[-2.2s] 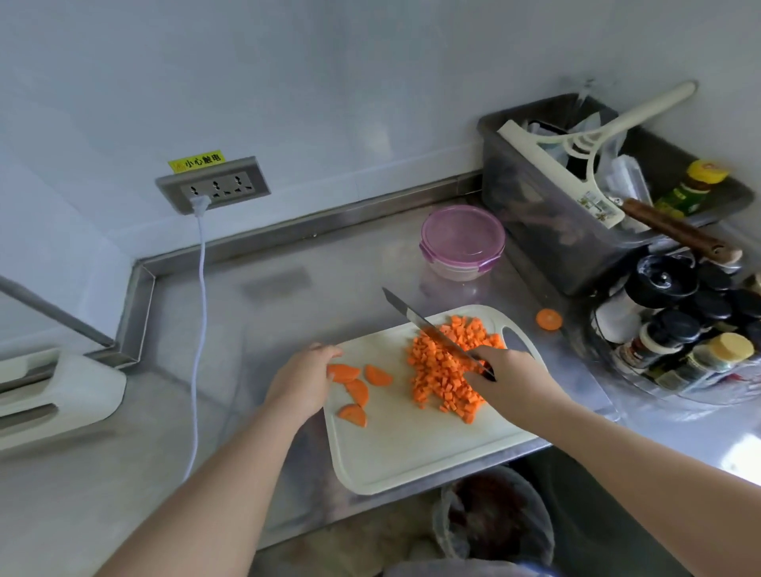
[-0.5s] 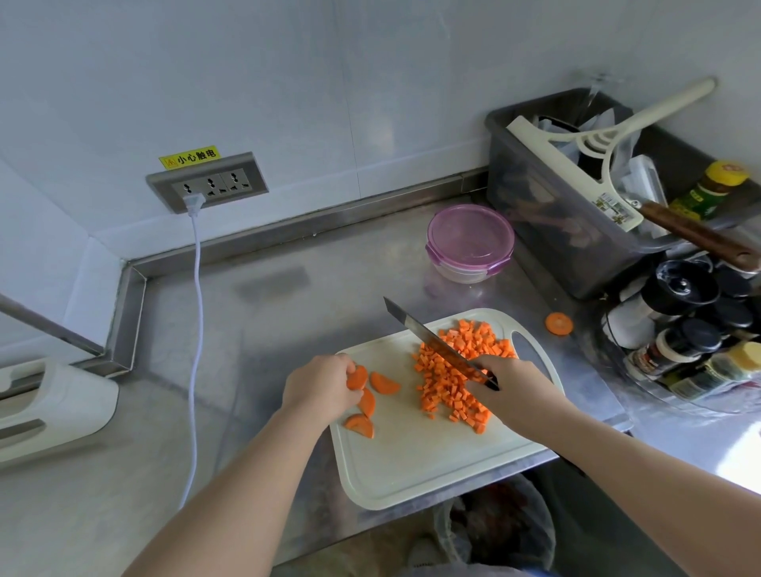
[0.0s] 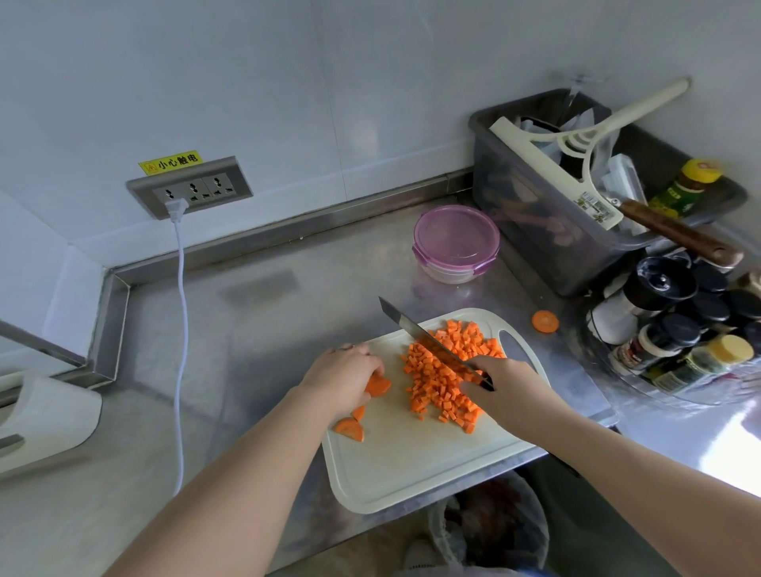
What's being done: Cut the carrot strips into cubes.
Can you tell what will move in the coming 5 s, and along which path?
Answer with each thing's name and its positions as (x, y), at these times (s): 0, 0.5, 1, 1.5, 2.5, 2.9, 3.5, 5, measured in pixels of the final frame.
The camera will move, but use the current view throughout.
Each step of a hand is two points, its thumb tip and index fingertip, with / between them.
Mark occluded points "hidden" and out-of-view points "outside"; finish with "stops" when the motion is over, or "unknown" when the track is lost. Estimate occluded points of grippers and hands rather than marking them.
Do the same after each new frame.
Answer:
kitchen knife: (435, 345) (438, 346) (435, 360) (454, 369) (442, 367) (437, 367) (432, 376) (420, 382)
half-round carrot slice: (372, 382) (380, 386) (404, 450) (411, 450) (395, 446) (395, 446) (391, 424) (386, 415)
half-round carrot slice: (379, 387) (381, 389) (406, 454) (412, 454) (396, 450) (396, 450) (391, 426) (386, 417)
half-round carrot slice: (359, 412) (359, 412) (359, 412) (359, 412) (360, 405) (384, 440) hidden hidden
left hand: (369, 386)/(383, 365) (376, 383)/(382, 369) (405, 466)/(393, 440) (409, 455)/(413, 432) (354, 404)/(360, 389) (385, 439)/(388, 431) (390, 424)/(380, 403) (387, 417)/(376, 397)
right hand: (460, 375)/(454, 360) (464, 377)/(457, 365) (462, 392)/(456, 387) (482, 401)/(477, 398) (469, 400)/(466, 398) (464, 401)/(460, 398) (456, 409)/(461, 413) (440, 414)/(458, 432)

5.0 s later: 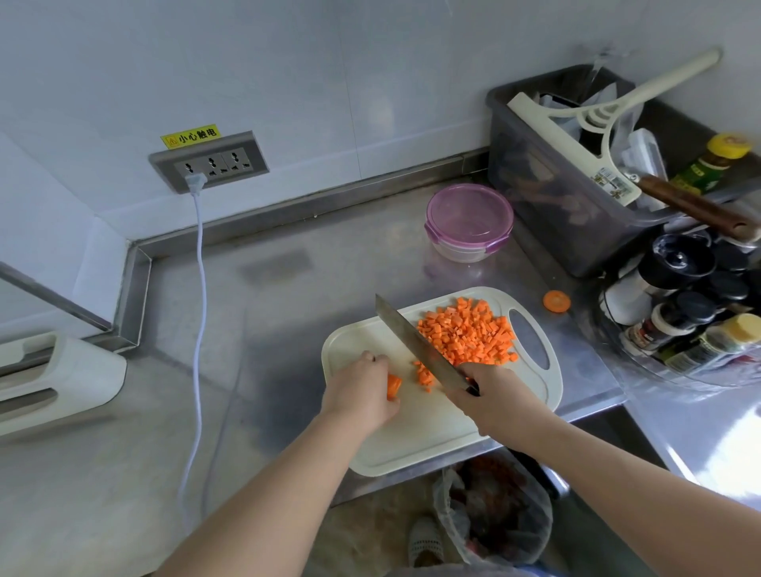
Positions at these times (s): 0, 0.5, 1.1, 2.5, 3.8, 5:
kitchen knife: (428, 352) (420, 376) (409, 378) (408, 378) (459, 362) (413, 363)
half-round carrot slice: (394, 385) (394, 374) (407, 388) (410, 391) (415, 394) (407, 388)
left hand: (395, 387)/(385, 369) (397, 374)/(384, 363) (397, 385)/(396, 380) (405, 388)/(409, 390) (419, 310)/(442, 291) (398, 386)/(407, 395)
right hand: (446, 384)/(463, 400) (439, 412)/(441, 419) (435, 419)/(431, 409) (438, 420)/(430, 404) (471, 383)/(465, 349) (435, 390)/(429, 385)

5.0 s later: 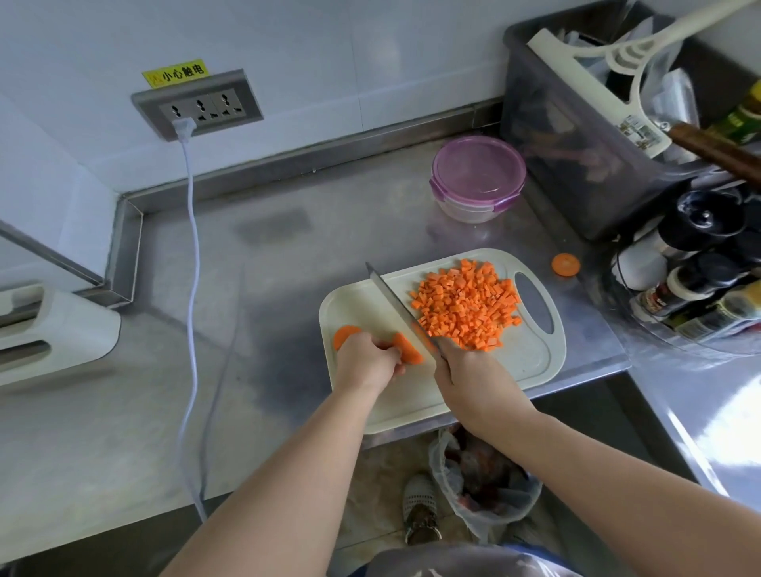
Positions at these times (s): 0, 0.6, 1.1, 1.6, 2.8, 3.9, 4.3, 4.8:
kitchen knife: (413, 324) (405, 337) (404, 336) (400, 333) (405, 328) (399, 334) (396, 358) (421, 414)
bundle of carrot strips: hidden hidden hidden hidden hidden hidden (408, 356) (404, 397)
left hand: (396, 347)/(405, 356) (398, 348)/(404, 353) (396, 344)/(396, 345) (396, 344)/(400, 351) (395, 352)/(402, 354) (394, 349)/(397, 353) (282, 300)/(291, 300) (408, 398)/(411, 383)
right hand: (434, 351)/(428, 346) (439, 379)/(426, 364) (446, 389)/(432, 365) (439, 375)/(428, 365) (433, 361)/(428, 358) (430, 365)/(424, 358) (445, 385)/(430, 360) (476, 430)/(449, 404)

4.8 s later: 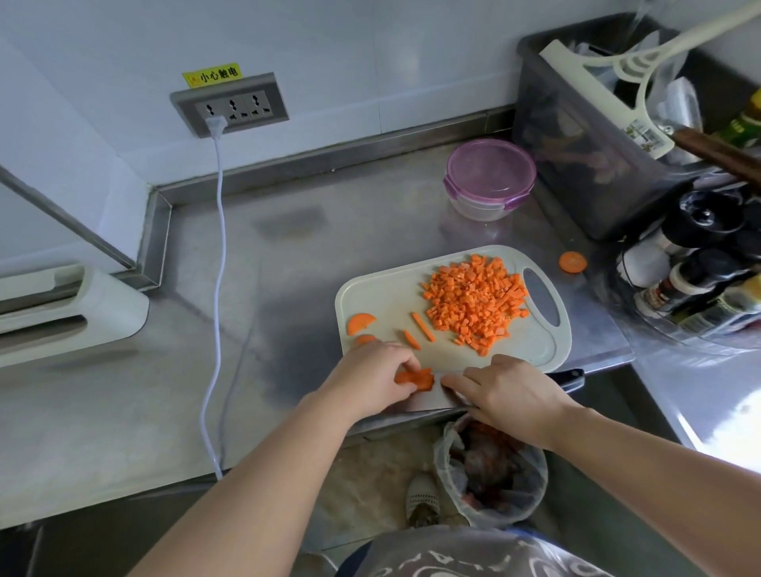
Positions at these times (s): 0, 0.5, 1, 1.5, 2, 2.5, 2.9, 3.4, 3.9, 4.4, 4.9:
kitchen knife: (430, 397) (454, 396) (519, 289) (497, 279) (478, 290) (471, 296) (457, 304) (456, 306) (436, 313) (423, 314) (421, 312)
few thin carrot strips: (422, 327) (422, 327) (425, 330) (418, 334) (411, 338) (411, 338) (409, 338) (414, 335) (411, 328) stops
left hand: (419, 380)/(422, 367) (415, 354)/(414, 348) (422, 311)/(426, 311) (417, 355)/(423, 354) (425, 395)/(424, 350) (416, 360)/(413, 348) (407, 341)/(406, 326) (418, 332)/(406, 328) (415, 326)/(403, 317) (409, 325)/(405, 322) (410, 323)/(407, 318)
right hand: (483, 414)/(457, 389) (521, 400)/(500, 395) (552, 330)/(539, 310) (528, 319)/(517, 301) (511, 326)/(501, 312) (503, 331)/(490, 315) (491, 337)/(479, 324) (484, 341)/(473, 332) (462, 341)/(453, 338) (450, 340)/(447, 343) (448, 343)/(440, 338)

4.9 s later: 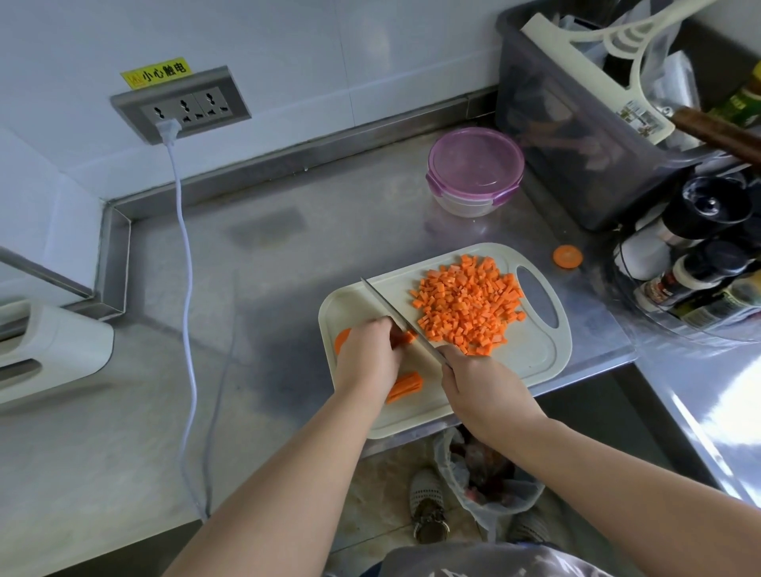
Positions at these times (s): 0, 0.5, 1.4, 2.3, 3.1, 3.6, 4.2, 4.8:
kitchen knife: (411, 326) (413, 329) (418, 320) (407, 332) (451, 322) (468, 324) (435, 338) (423, 332)
bundle of carrot strips: (404, 385) (404, 385) (404, 385) (404, 385) (404, 385) (404, 385) (405, 382) (406, 344)
left hand: (400, 336)/(397, 330) (401, 334)/(398, 331) (409, 333)/(401, 329) (398, 337)/(393, 339) (363, 269)/(399, 265) (393, 267)/(421, 253) (406, 384)/(401, 361) (401, 352)/(393, 335)
right hand: (443, 359)/(434, 351) (446, 360)/(439, 360) (449, 353)/(446, 353) (446, 373)/(434, 362) (499, 333)/(477, 302) (511, 334)/(491, 311) (465, 368)/(459, 378) (451, 365)/(439, 362)

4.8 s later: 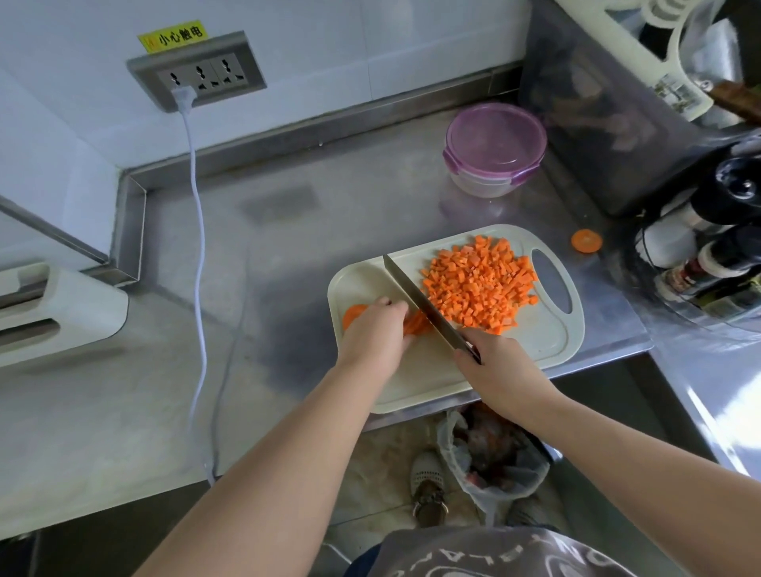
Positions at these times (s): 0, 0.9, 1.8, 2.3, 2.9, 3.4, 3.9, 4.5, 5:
kitchen knife: (432, 310) (431, 312) (429, 311) (430, 297) (422, 312) (422, 309) (416, 317) (412, 321) (428, 308)
right hand: (458, 345)/(446, 342) (456, 341)/(445, 331) (452, 340)/(443, 325) (459, 336)/(448, 325) (453, 354)/(443, 344) (450, 344)/(446, 347) (448, 351)/(441, 344) (455, 365)/(441, 348) (457, 341)/(453, 341)

